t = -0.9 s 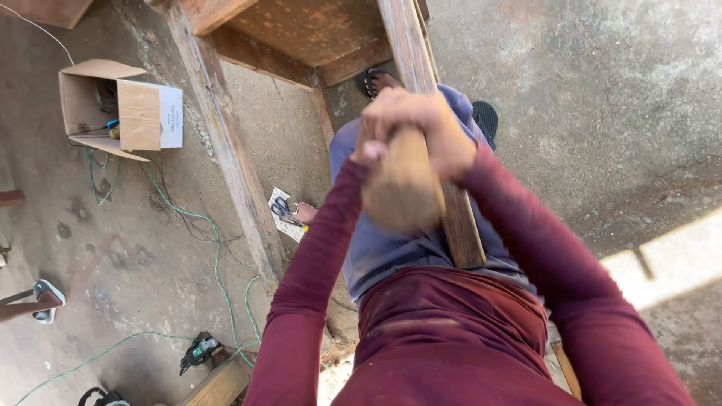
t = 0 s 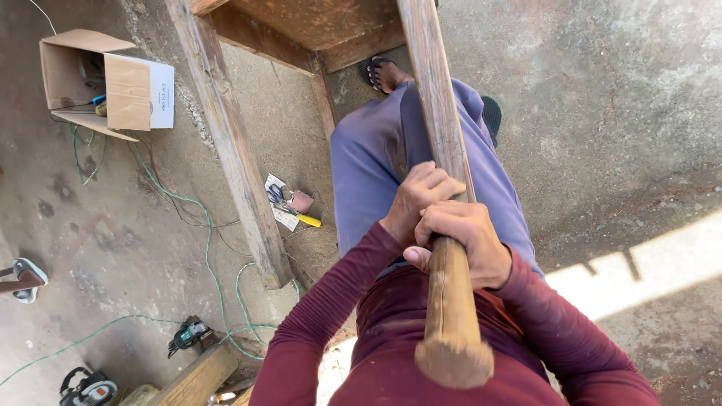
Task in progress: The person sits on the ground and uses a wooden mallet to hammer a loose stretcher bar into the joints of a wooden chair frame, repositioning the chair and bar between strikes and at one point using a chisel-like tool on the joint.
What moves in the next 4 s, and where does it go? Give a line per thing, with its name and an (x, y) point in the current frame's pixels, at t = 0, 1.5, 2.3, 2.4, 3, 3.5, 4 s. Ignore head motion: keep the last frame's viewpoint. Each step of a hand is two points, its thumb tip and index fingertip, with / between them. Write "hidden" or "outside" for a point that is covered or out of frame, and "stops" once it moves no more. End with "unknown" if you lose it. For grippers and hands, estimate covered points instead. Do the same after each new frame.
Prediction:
thick wooden-handled tool: (450, 288) (438, 216) (443, 149) (450, 179) (446, 70) (468, 234) (424, 108)
left hand: (453, 192)/(458, 184) (435, 172)/(438, 154) (440, 126)/(433, 107) (441, 143)/(437, 129) (435, 95)/(426, 50) (447, 160)/(455, 152) (440, 108)/(437, 83)
right hand: (408, 250)/(429, 237) (390, 223)/(410, 205) (387, 174)/(412, 156) (394, 204)/(421, 184) (394, 118)/(412, 102) (411, 241)/(432, 221) (398, 145)/(400, 117)

